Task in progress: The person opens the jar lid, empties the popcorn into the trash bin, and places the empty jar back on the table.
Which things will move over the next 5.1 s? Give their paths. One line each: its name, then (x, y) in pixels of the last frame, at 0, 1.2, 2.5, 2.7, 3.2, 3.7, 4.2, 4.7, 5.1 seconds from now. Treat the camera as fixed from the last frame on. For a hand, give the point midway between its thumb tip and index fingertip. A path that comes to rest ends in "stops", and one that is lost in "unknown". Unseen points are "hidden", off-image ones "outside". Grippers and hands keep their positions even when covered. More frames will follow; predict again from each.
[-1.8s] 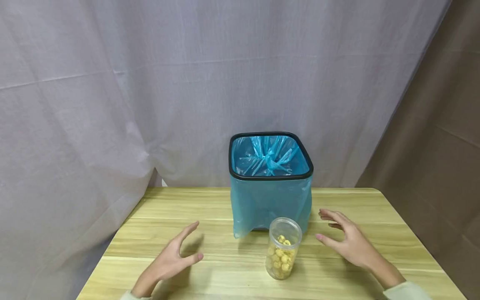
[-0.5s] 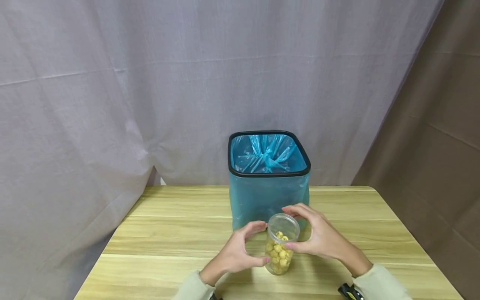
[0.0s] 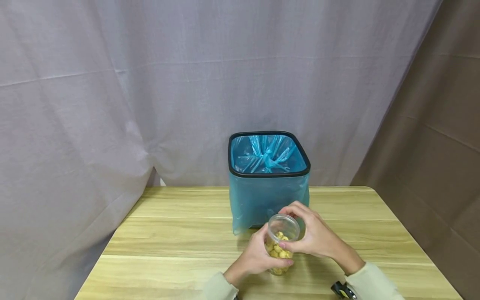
clear plastic jar: (281, 248) (259, 246) (248, 261) (246, 261) (245, 256) stops
clear round jar lid: (283, 228) (278, 238) (273, 255) (272, 255) (268, 246) (265, 240) (267, 242) (268, 245) (268, 247)
yellow popcorn: (281, 254) (256, 247) (250, 263) (248, 265) (247, 259) (244, 253) (246, 254) stops
left hand: (296, 239) (276, 245) (269, 263) (267, 265) (266, 258) (262, 251) (264, 253) stops
right hand: (286, 228) (282, 240) (277, 256) (277, 255) (276, 243) (275, 239) (273, 243) (274, 246) (275, 247)

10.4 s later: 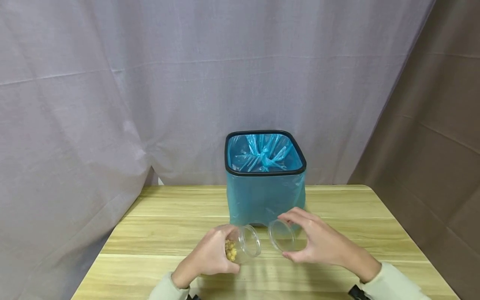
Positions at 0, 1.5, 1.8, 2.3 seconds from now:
clear plastic jar: (232, 248) (194, 242) (181, 212) (190, 161)
clear round jar lid: (282, 236) (296, 264) stops
yellow popcorn: (231, 251) (194, 245) (180, 215) (187, 164)
left hand: (248, 250) (212, 240) (198, 213) (205, 166)
right hand: (288, 235) (307, 245) (318, 202) (304, 156)

